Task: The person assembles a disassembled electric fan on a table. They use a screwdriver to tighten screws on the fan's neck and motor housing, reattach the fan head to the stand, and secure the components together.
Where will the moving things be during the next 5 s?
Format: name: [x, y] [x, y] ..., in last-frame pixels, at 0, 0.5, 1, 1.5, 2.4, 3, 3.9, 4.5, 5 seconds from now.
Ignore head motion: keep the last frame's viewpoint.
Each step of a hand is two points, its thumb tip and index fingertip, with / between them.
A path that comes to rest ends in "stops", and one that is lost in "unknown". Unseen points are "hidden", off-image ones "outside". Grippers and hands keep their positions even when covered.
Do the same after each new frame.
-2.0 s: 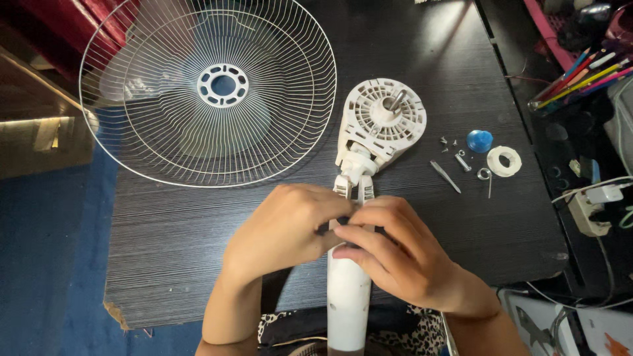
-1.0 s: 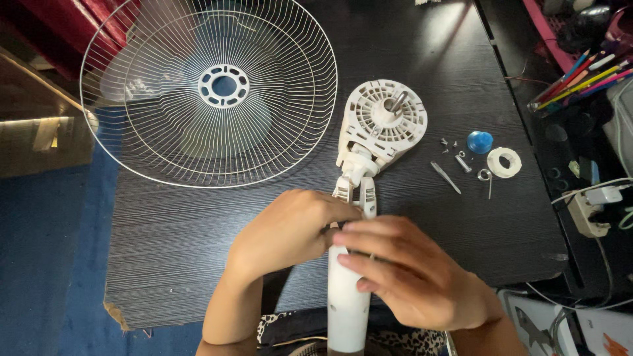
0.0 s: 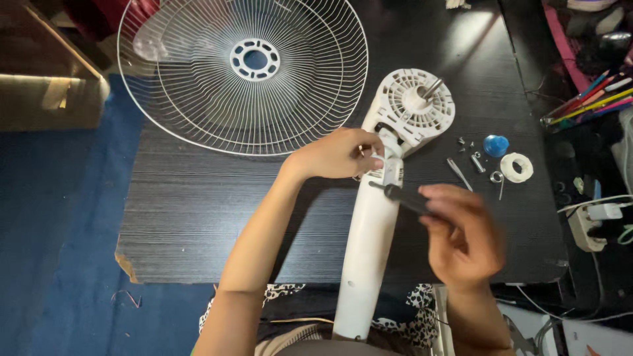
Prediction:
black screwdriver: [408, 199] [405, 199] [444, 209] hidden hidden [446, 214] stops
white fan stand column with blue control panel: [370, 252] [370, 252] [369, 252] [369, 247] [369, 252] [368, 251] [326, 221] [334, 237] [329, 239]
white fan motor housing: [410, 109] [410, 109] [410, 109] [417, 108] [419, 82] stops
left hand: [380, 166]/[381, 154] [385, 167]/[385, 159] [383, 167]/[384, 161] [379, 164]/[383, 162] [380, 161]/[381, 154] [375, 213]/[369, 181] [343, 247]/[340, 184] [342, 218]/[340, 190] [325, 215]/[341, 205]
right hand: [422, 213]/[432, 203] [432, 223]/[442, 206] [488, 229]/[498, 215] [409, 155]/[424, 122] [406, 163]/[418, 129] [410, 171]/[388, 169] [388, 166]/[368, 158] [458, 150]/[461, 132] [464, 162]/[473, 130]

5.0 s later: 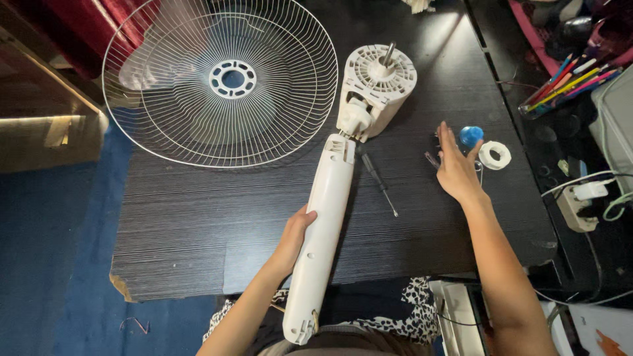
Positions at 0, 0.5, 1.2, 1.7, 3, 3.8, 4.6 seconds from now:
black screwdriver: [376, 178] [381, 170] [411, 167] [360, 150] [350, 185] [348, 194] [361, 209]
white fan stand column with blue control panel: [320, 237] [330, 228] [338, 218] stops
left hand: [314, 214]/[329, 204] [338, 208]/[336, 191] [340, 193]/[343, 167] [334, 193]/[345, 174] stops
right hand: [443, 152]/[445, 121] [377, 188]/[387, 169] [409, 174]/[407, 168] [393, 186]/[401, 173] [361, 232]/[360, 227] [376, 245]/[370, 236] [377, 267]/[380, 253]

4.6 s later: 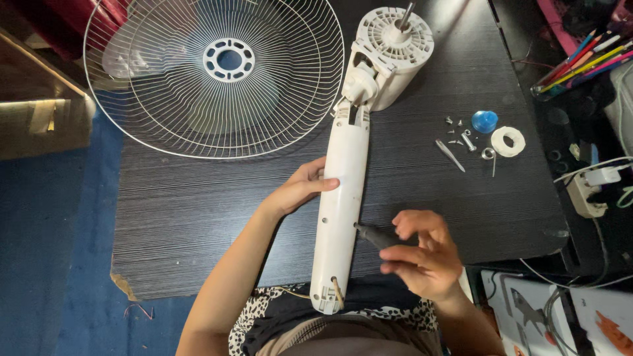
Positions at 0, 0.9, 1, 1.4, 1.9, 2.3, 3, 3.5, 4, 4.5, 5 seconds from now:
black screwdriver: [382, 238] [385, 234] [384, 234] [397, 231] [359, 233] [355, 243] [343, 229] [353, 237] [348, 231] [346, 238] [343, 232]
right hand: [383, 268]/[386, 252] [398, 247]/[402, 238] [399, 257]/[402, 235] [426, 243]/[427, 230] [378, 248]/[381, 238] [350, 259]/[366, 242] [364, 244]/[357, 243] [339, 248]/[351, 248] [336, 256]/[354, 221] [348, 258]/[339, 246] [358, 237]/[345, 237]

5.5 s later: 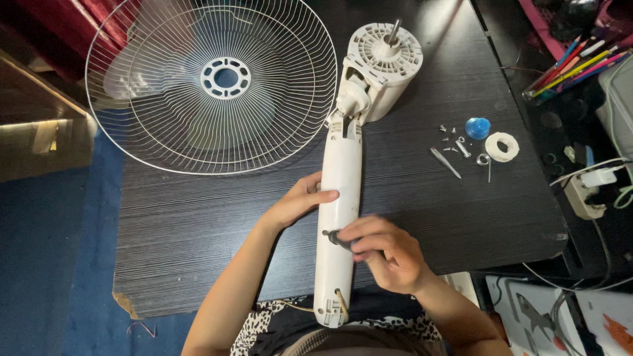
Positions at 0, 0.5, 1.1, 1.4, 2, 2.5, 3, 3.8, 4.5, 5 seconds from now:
black screwdriver: [343, 240] [347, 243] [348, 243] [348, 245] [348, 247] [346, 247] [351, 242] [411, 185] [320, 174] [320, 174]
left hand: [336, 193]/[344, 177] [337, 194]/[344, 177] [338, 195]/[345, 176] [338, 194]/[346, 176] [339, 195]/[346, 176] [338, 194]/[344, 174] [339, 193]/[345, 175] [339, 196]/[343, 175] [351, 196]/[337, 167] [354, 260]/[313, 214]
right hand: [353, 253]/[355, 245] [352, 253]/[354, 245] [345, 276]/[354, 257] [350, 277]/[356, 260] [354, 265]/[356, 255] [341, 271]/[349, 259] [353, 256]/[352, 251] [410, 192]/[431, 189] [371, 222]/[359, 212] [356, 199]/[324, 206]

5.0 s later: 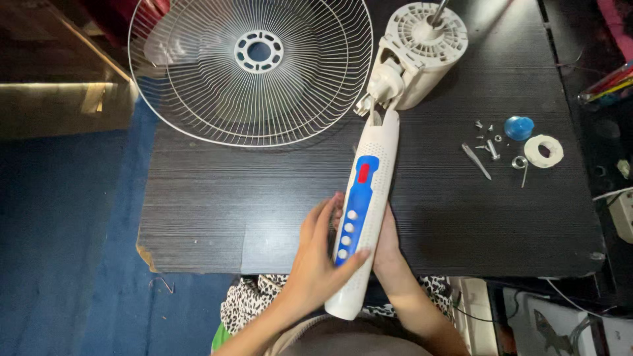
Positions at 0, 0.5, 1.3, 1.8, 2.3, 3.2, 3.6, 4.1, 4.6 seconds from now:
black screwdriver: [344, 159] [344, 159] [344, 159] [344, 159] [344, 159] [344, 159] [344, 159] [344, 159] [376, 201]
white fan stand column with blue control panel: [364, 213] [357, 210] [360, 204] [356, 202] [337, 204] [329, 195] [328, 195] [328, 194] [313, 193]
left hand: [368, 251]/[331, 199] [361, 286]/[329, 224] [363, 279]/[330, 217] [360, 262]/[330, 212] [327, 258]/[304, 209] [308, 254]/[293, 209] [308, 252]/[292, 208] [307, 250]/[291, 209] [287, 249]/[272, 198]
right hand: [377, 191]/[343, 194] [368, 185]/[335, 189] [372, 181]/[341, 181] [365, 184]/[337, 186] [361, 191]/[355, 197] [541, 153]/[547, 129] [499, 155]/[502, 117] [521, 141]/[530, 114] [391, 213]/[393, 196]

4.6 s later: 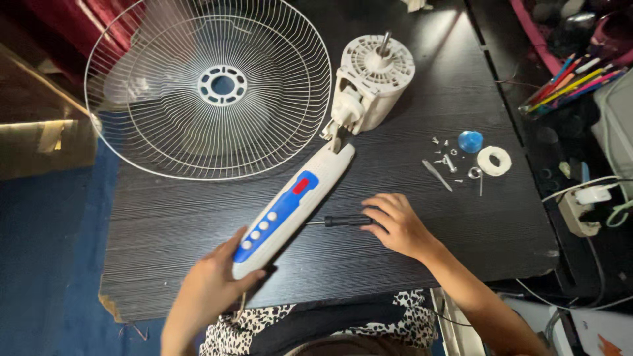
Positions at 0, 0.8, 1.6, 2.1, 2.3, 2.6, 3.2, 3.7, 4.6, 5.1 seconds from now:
black screwdriver: [344, 221] [395, 203] [417, 210] [419, 206] [415, 209] [409, 218] [416, 214] [408, 216] hidden hidden
white fan stand column with blue control panel: [287, 216] [246, 197] [201, 224] stops
white fan motor housing: [374, 78] [374, 78] [374, 78] [380, 97] [384, 107] [377, 137] [366, 195] [356, 196] [363, 202] [361, 203]
left hand: [262, 275]/[245, 224] [190, 241]/[175, 198] [417, 89]/[392, 5] [404, 115]/[400, 52] [405, 135]/[400, 62] [397, 171]/[399, 98] [375, 252]/[378, 154] [301, 169]/[301, 162] [317, 195]/[316, 203] [317, 197]/[311, 199]
right hand: [363, 230]/[363, 213] [424, 179]/[406, 186] [429, 173]/[416, 190] [431, 175]/[417, 191] [427, 178]/[412, 193] [422, 186]/[409, 202] [432, 178]/[415, 196] [423, 185]/[408, 197] [381, 186]/[389, 169] [380, 190]/[385, 159]

